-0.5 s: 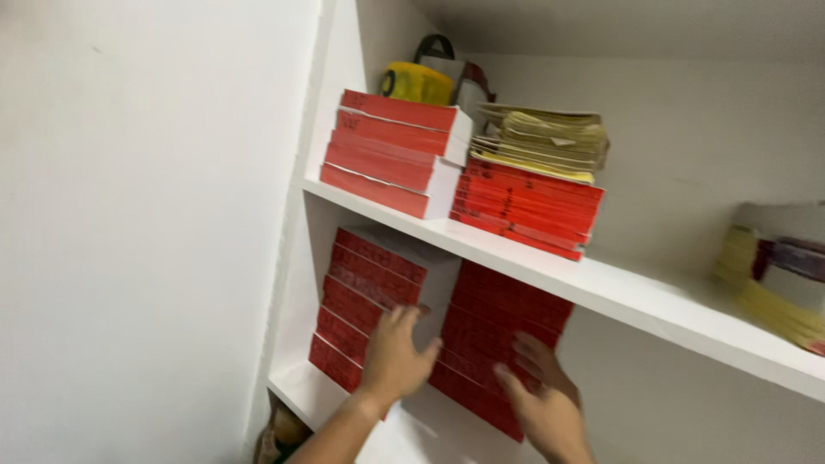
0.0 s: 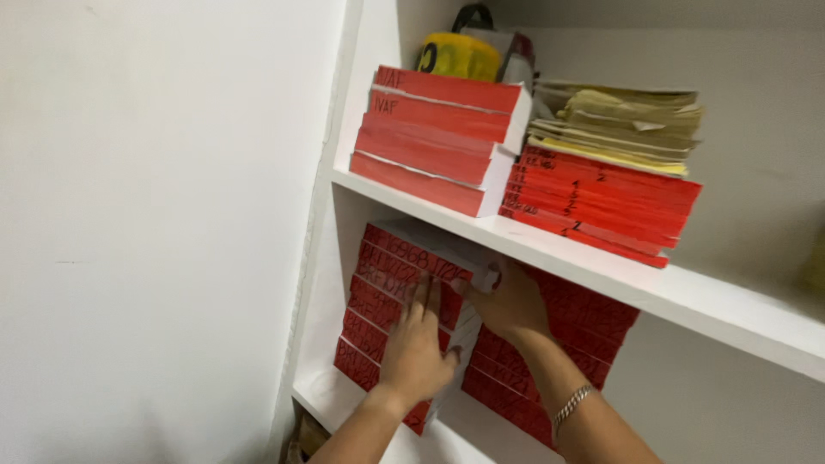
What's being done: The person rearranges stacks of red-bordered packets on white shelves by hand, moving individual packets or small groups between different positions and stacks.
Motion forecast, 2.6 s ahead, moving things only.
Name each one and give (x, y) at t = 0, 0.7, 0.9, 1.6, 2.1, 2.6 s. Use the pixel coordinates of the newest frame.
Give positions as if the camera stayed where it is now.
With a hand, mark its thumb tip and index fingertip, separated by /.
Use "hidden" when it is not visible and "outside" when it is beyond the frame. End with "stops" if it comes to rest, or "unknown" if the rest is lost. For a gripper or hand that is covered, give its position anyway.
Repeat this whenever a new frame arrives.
red-edged paper packet labeled BRF 16968: (425, 255) (418, 238) (417, 240) (464, 283) outside outside
left hand: (458, 349)/(435, 281) (440, 329)/(428, 282) (441, 325)/(428, 283) (399, 257)/(410, 281) outside outside
right hand: (454, 283)/(485, 263) (468, 267)/(470, 241) (462, 270)/(462, 235) (531, 323)/(518, 285) outside outside

